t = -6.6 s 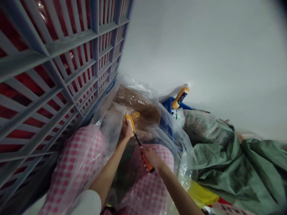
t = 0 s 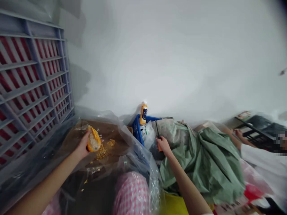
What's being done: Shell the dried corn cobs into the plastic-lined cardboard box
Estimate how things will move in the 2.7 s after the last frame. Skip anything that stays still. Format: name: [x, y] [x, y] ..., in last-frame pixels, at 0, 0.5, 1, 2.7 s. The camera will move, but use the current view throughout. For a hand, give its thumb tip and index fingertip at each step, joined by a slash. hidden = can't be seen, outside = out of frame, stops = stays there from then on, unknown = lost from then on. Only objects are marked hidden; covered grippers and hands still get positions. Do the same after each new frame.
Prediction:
dried yellow corn cob: [94, 139] [91, 138] [98, 135] [101, 139]
screwdriver with orange and black handle: [159, 139] [150, 133] stops
left hand: [92, 132]/[98, 131] [85, 130]/[93, 130] [102, 134]/[100, 130] [95, 138]/[101, 143]
right hand: [157, 138]/[157, 136] [151, 127]/[152, 125] [109, 137]/[99, 141] [109, 130]/[97, 140]

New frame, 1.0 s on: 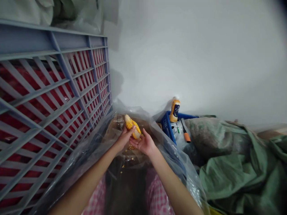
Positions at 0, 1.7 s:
left hand: [136, 127]/[134, 123] [130, 129]/[135, 135]
right hand: [142, 130]/[133, 132] [142, 124]/[131, 132]

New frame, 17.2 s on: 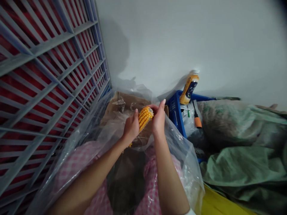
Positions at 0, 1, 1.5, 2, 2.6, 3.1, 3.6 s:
dried yellow corn cob: [143, 119] [146, 120] [145, 119] [144, 119] [145, 119] [143, 124] [135, 118]
left hand: [137, 109]/[141, 121] [136, 111]/[141, 122] [136, 110]/[141, 122] [135, 109]/[141, 118] [136, 110]/[141, 121] [136, 109]/[145, 117] [126, 108]/[137, 111]

